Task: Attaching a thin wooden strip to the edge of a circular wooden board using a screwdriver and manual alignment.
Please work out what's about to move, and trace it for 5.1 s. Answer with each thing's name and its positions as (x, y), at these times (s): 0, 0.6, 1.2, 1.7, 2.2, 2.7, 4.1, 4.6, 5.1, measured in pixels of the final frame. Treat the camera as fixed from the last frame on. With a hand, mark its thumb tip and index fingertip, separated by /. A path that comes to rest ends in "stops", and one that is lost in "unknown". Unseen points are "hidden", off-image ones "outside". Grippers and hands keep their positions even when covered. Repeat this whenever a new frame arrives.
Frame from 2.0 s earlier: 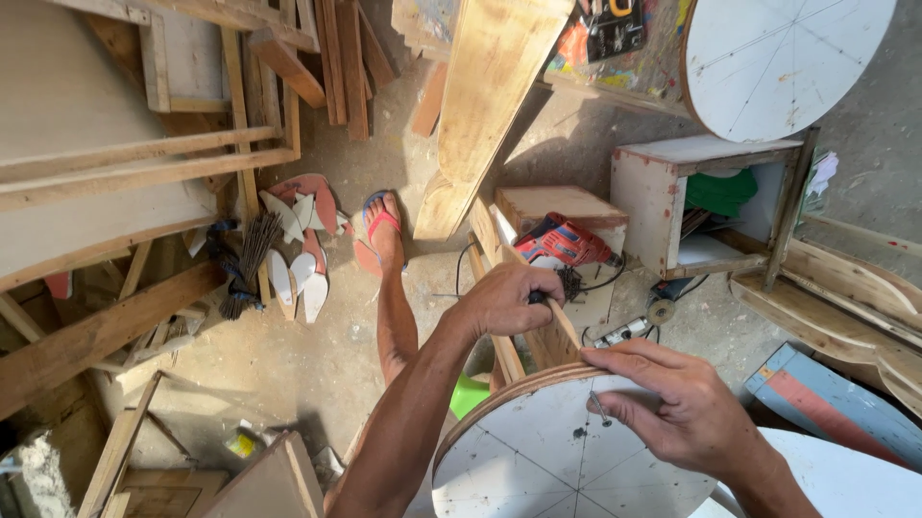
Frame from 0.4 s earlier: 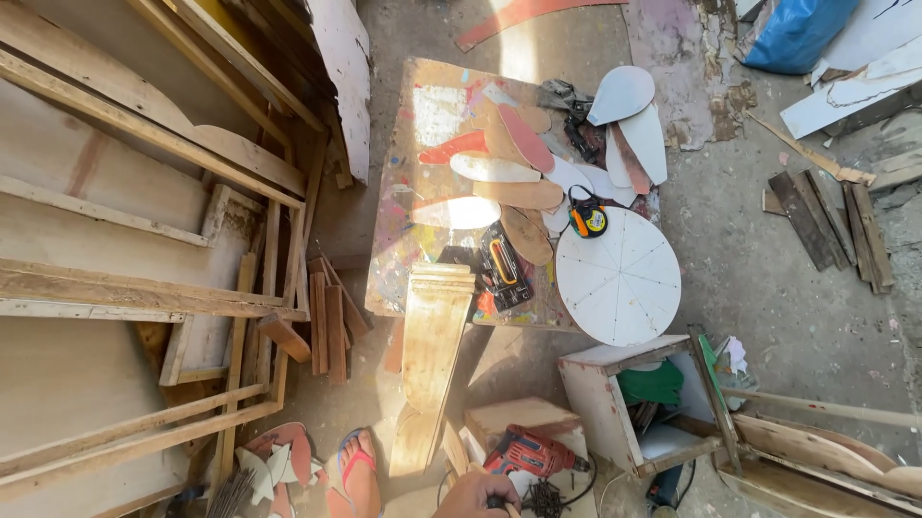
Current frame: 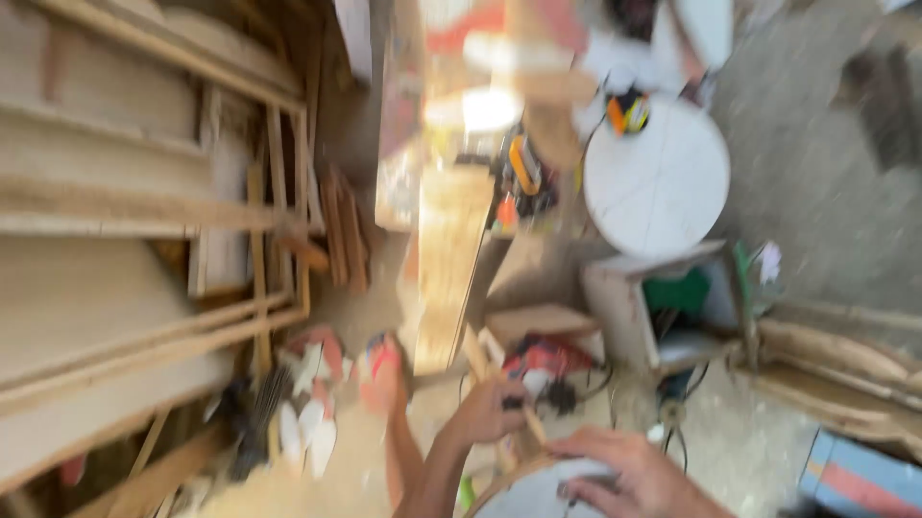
white circular wooden board: (555, 496) outside outside outside outside outside outside stops
green-handled screwdriver: (511, 403) (513, 418) (514, 415) (512, 415) (511, 416) (511, 414) outside outside outside
thin wooden strip: (529, 426) (535, 448) (536, 446) (534, 447) (533, 446) (532, 444) hidden hidden hidden
left hand: (521, 429)/(530, 424) (519, 431)/(534, 428) (522, 430)/(534, 426) (520, 431)/(532, 427) (519, 431)/(532, 426) (519, 431)/(534, 426) outside outside outside
right hand: (567, 499)/(548, 459) (567, 506)/(550, 458) (572, 508)/(555, 459) (568, 510)/(552, 460) (566, 509)/(550, 458) (564, 503)/(547, 459) (551, 503)/(536, 459) stops

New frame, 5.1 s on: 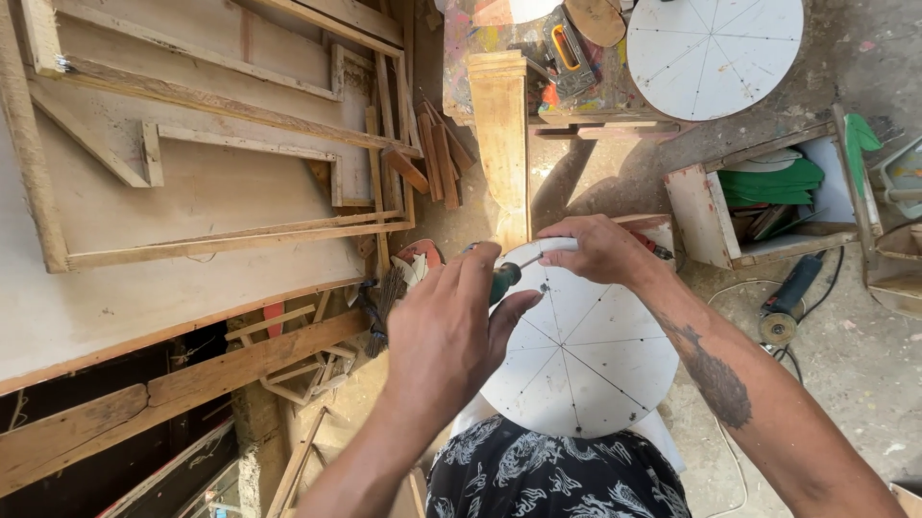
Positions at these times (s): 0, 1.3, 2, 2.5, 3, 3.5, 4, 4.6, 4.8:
white circular wooden board: (565, 342) (562, 329) (562, 324) (563, 321) (561, 322) (561, 326) (563, 327) (567, 335) (567, 338)
green-handled screwdriver: (504, 278) (524, 261) hidden hidden hidden hidden hidden (531, 262) (522, 270)
left hand: (533, 289)/(490, 260) (529, 278)/(501, 263) (544, 271)/(523, 266) (553, 265)/(516, 260) (551, 259)/(520, 258) (521, 268)/(531, 262) (514, 288)/(558, 262) (546, 243)/(551, 249) (540, 248)/(543, 236)

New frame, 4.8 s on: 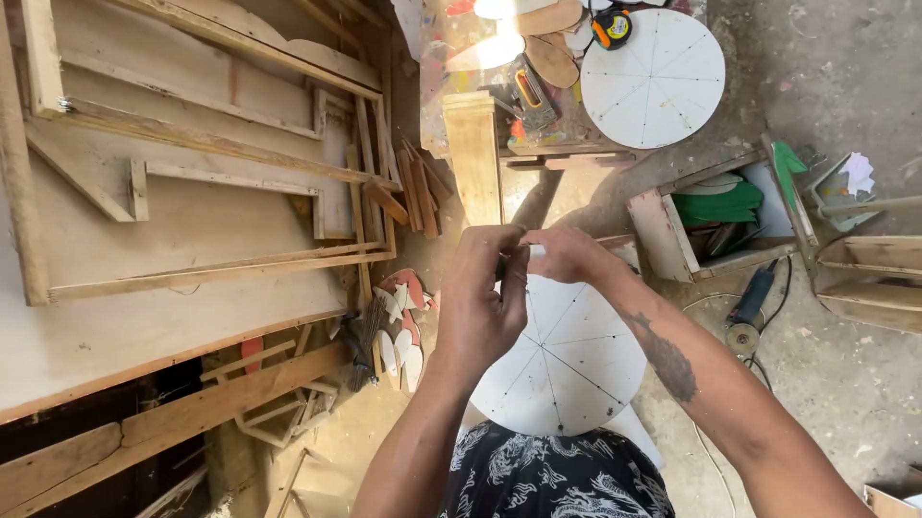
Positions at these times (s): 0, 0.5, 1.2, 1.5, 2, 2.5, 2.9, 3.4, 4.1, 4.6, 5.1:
green-handled screwdriver: (503, 263) (510, 264) (520, 265) (523, 265) (532, 252) (538, 252) (526, 262) (524, 275) (510, 271) (522, 271) hidden
left hand: (517, 244)/(519, 232) (525, 273)/(518, 268) (502, 288)/(508, 271) (502, 282)/(510, 256) (530, 242)/(534, 245) (570, 246)/(535, 229) (517, 279)/(519, 262) (512, 300)/(525, 269) (476, 313)/(493, 283) (498, 298)/(505, 279) (503, 307)/(515, 289)
right hand: (519, 262)/(520, 256) (533, 264)/(521, 251) (522, 272)/(526, 263) (519, 271)/(524, 261) (520, 269)/(523, 257) (533, 266)/(525, 258) (535, 271)/(534, 260) (522, 270)/(521, 257) (518, 276)/(517, 260) stops

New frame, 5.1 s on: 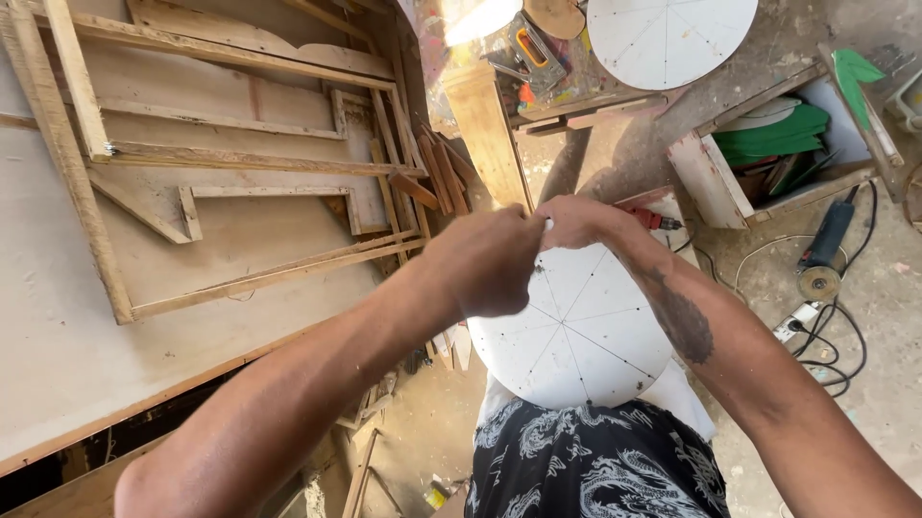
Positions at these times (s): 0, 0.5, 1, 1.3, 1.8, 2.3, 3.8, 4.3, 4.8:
white circular wooden board: (565, 319) (570, 316) (564, 317) (570, 317) (559, 314) (570, 314) (584, 310) (578, 314) (575, 314)
green-handled screwdriver: hidden hidden hidden (524, 225) (524, 193) (525, 216) (545, 233) (539, 240) (551, 233)
left hand: (505, 277)/(517, 258) (524, 269)/(519, 246) (525, 254)/(545, 240) (558, 231)/(545, 217) (551, 214)/(553, 229) (572, 217)/(563, 230) (572, 260)/(548, 212) (564, 253)/(543, 212) (559, 252)/(539, 213)
right hand: (530, 241)/(534, 221) (534, 241)/(535, 222) (530, 239)/(527, 220) (542, 238)/(548, 225) (562, 235)/(547, 196) (515, 239)/(499, 175) (550, 239)/(589, 225) (528, 237)/(574, 220) (544, 221)/(594, 217)

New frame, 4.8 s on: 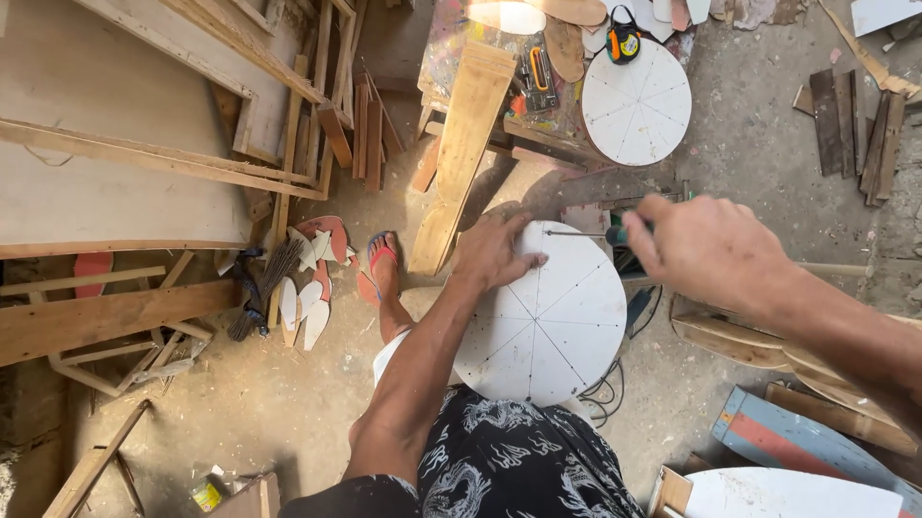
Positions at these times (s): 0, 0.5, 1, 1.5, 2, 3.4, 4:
green-handled screwdriver: (615, 235) (612, 228) (605, 224) (598, 234) (593, 234) (606, 239) (596, 253)
right hand: (626, 222)/(658, 236) (611, 220)/(635, 221) (602, 219)/(631, 228) (606, 235)/(622, 227) (598, 230)/(628, 239) (613, 236)/(641, 257) (610, 276)/(621, 264)

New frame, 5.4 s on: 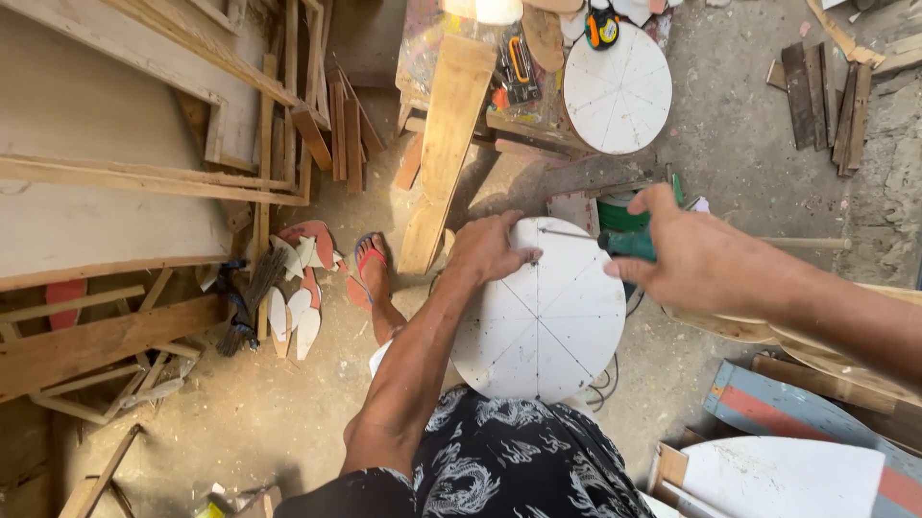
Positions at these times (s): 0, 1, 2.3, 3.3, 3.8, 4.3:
green-handled screwdriver: (611, 242) (610, 240) (617, 239) (609, 230) (614, 242) (594, 251)
right hand: (614, 258)/(635, 216) (618, 256)/(636, 224) (632, 257)/(645, 227) (624, 231)/(647, 259) (629, 237)/(641, 247) (635, 279)/(609, 248)

